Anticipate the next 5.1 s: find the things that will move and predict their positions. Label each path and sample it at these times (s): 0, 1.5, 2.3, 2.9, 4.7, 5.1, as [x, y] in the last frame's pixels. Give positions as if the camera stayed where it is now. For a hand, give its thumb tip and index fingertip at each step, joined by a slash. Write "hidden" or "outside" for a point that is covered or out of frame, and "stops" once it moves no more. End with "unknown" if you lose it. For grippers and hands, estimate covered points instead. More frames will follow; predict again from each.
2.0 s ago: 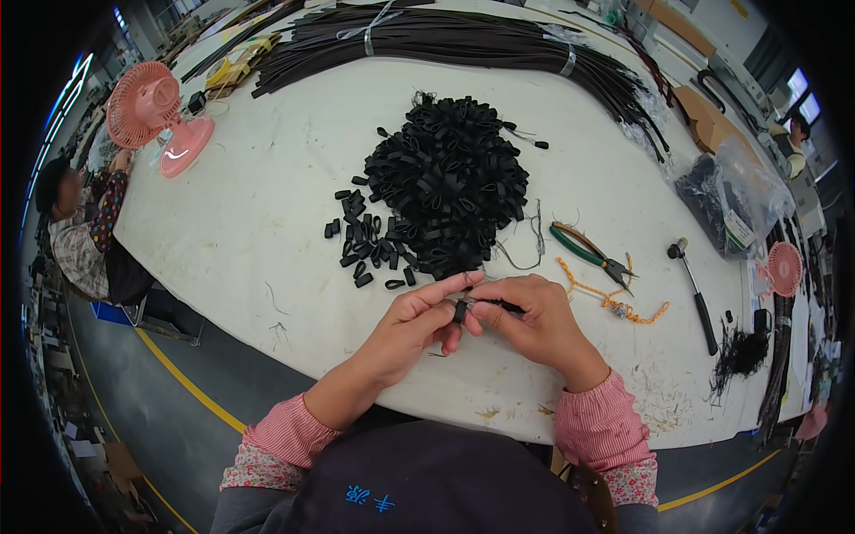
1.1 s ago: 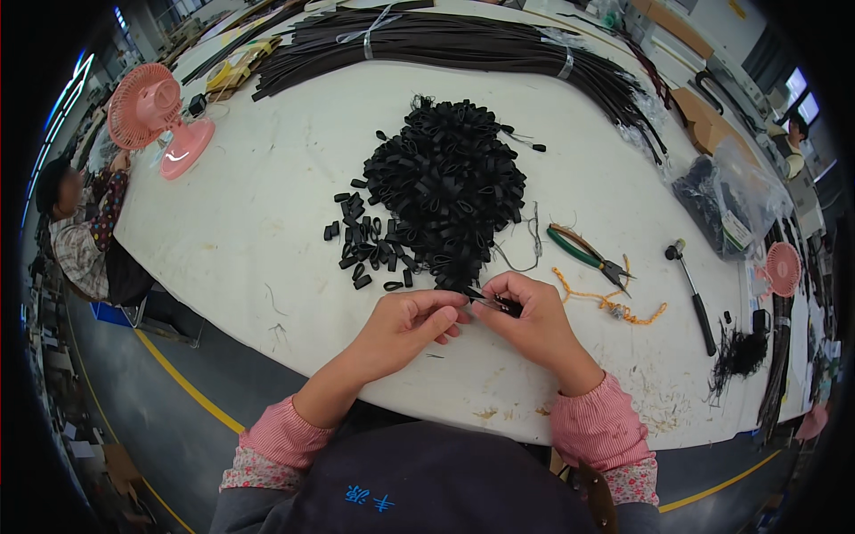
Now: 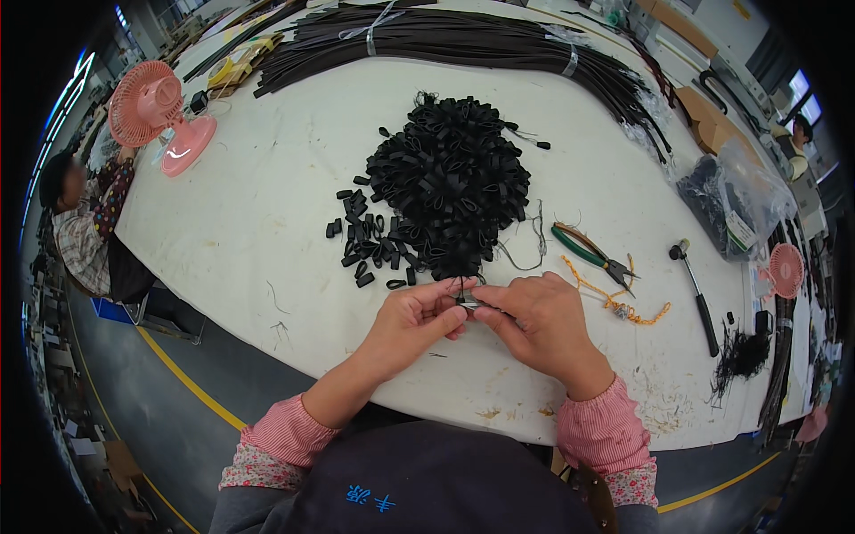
black thread snips: [478, 303] [493, 305] [508, 294] [529, 284] [493, 305] [500, 289]
small black strap loop: hidden hidden hidden [459, 299] [458, 312] [431, 287]
left hand: [462, 312]/[471, 280] [451, 309]/[474, 275] [449, 310]/[462, 296] [459, 306]/[471, 280] [449, 307]/[470, 275] [426, 286]/[437, 254]
right hand: [484, 312]/[484, 297] [476, 307]/[474, 297] [486, 295]/[488, 283] [506, 285]/[511, 275] [481, 314]/[476, 296] [484, 297]/[490, 275]

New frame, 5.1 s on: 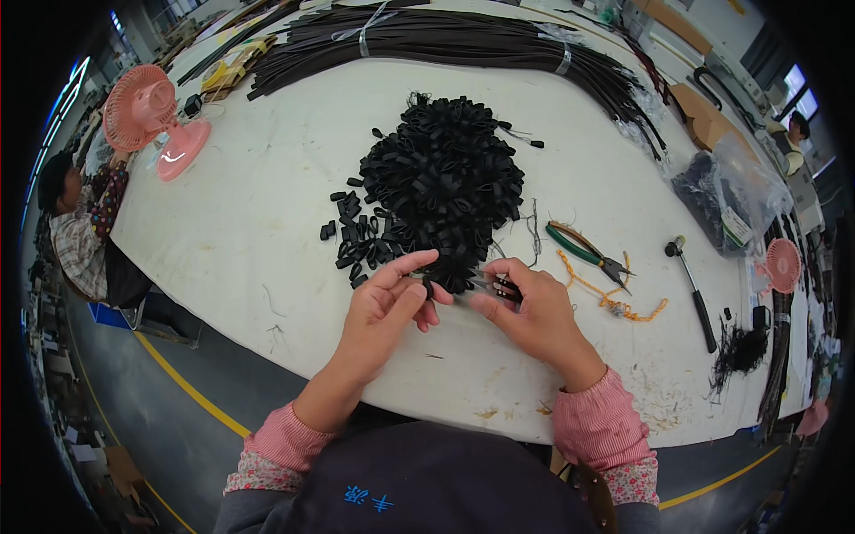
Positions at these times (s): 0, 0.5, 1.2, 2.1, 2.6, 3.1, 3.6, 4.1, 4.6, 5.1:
black thread snips: [497, 288] [490, 294] [487, 315] [469, 304] [494, 300] [489, 305] [477, 293] [490, 310] [492, 297] [466, 303]
left hand: [422, 287]/[433, 254] [416, 287]/[428, 275] [449, 299]/[461, 283] [459, 317]/[465, 275] [443, 302]/[459, 268] [445, 305]/[464, 271] [377, 258]/[382, 236] [456, 307]/[469, 291] [454, 307]/[460, 274] [459, 316]/[466, 280]
right hand: [481, 297]/[486, 275] [482, 300]/[491, 282] [465, 322]/[477, 306] [477, 313]/[474, 294] [484, 305]/[481, 286] [476, 306]/[471, 292] [465, 300]/[482, 283] [465, 315]/[468, 308] [485, 304]/[487, 285] [477, 313]/[477, 299]

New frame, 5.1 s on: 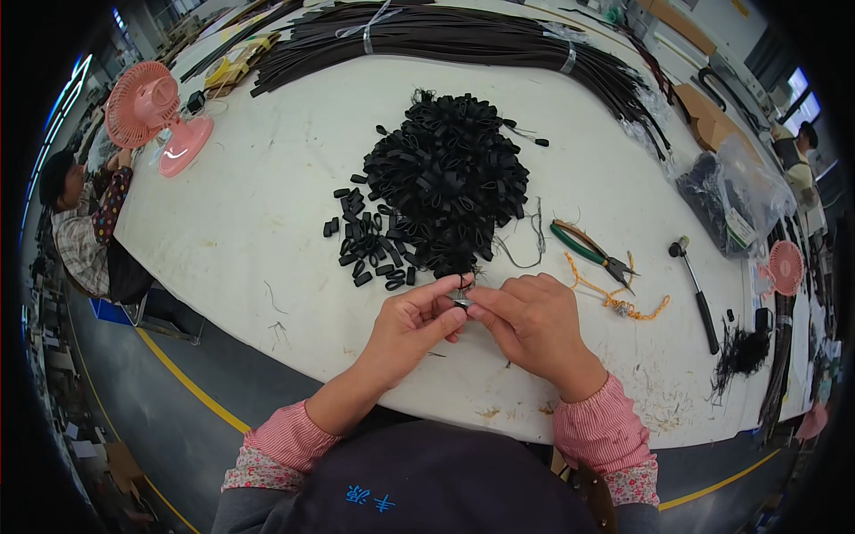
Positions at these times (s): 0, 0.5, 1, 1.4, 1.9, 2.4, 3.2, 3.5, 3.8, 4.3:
black thread snips: [469, 302] [492, 303] [501, 289] [476, 290] [495, 293] [500, 294] [488, 297] [478, 299] [488, 292] [492, 300]
left hand: [462, 315]/[469, 279] [443, 302]/[465, 274] [440, 301]/[462, 272] [373, 256]/[376, 227] [455, 300]/[467, 287] [452, 281]/[462, 275] [463, 305]/[461, 269] [465, 309]/[464, 273] [461, 303]/[464, 268] [448, 299]/[461, 267]
right hand: [479, 312]/[479, 297] [479, 306]/[475, 294] [479, 299]/[481, 281] [463, 295]/[477, 269] [477, 296]/[482, 290] [492, 296]/[499, 290] [488, 303]/[486, 287] [484, 306]/[483, 291] [490, 297]/[490, 283] [481, 306]/[480, 288]

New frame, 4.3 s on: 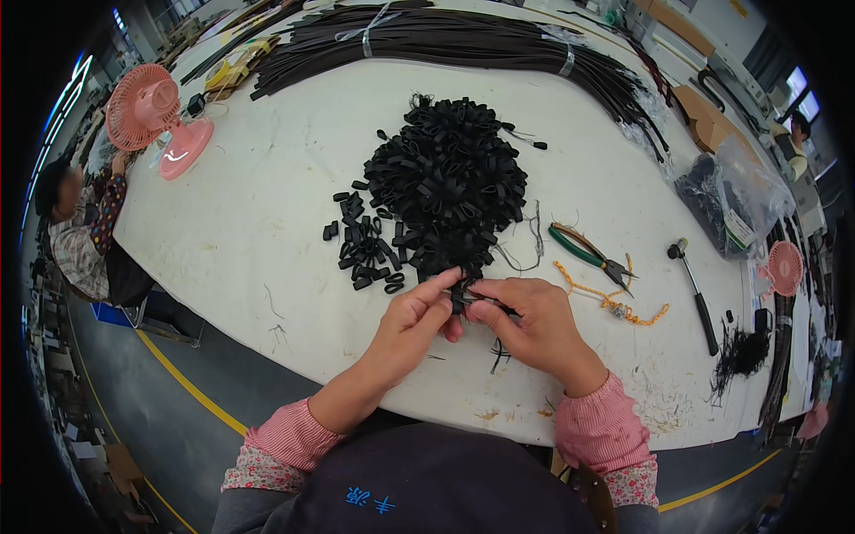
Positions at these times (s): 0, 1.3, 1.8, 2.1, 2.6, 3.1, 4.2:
black thread snips: [490, 303] [495, 308] [501, 298] [477, 303] [485, 299] [494, 305] [518, 271]
left hand: [447, 302]/[460, 270] [467, 307]/[479, 290] [457, 305]/[465, 274] [460, 311]/[465, 273] [457, 310]/[463, 267] [450, 309]/[473, 273] [440, 298]/[440, 279]
right hand: [479, 309]/[479, 292] [471, 310]/[474, 302] [486, 305]/[490, 284] [480, 311]/[480, 295] [481, 306]/[482, 291] [479, 309]/[474, 295] [501, 277]/[504, 267]

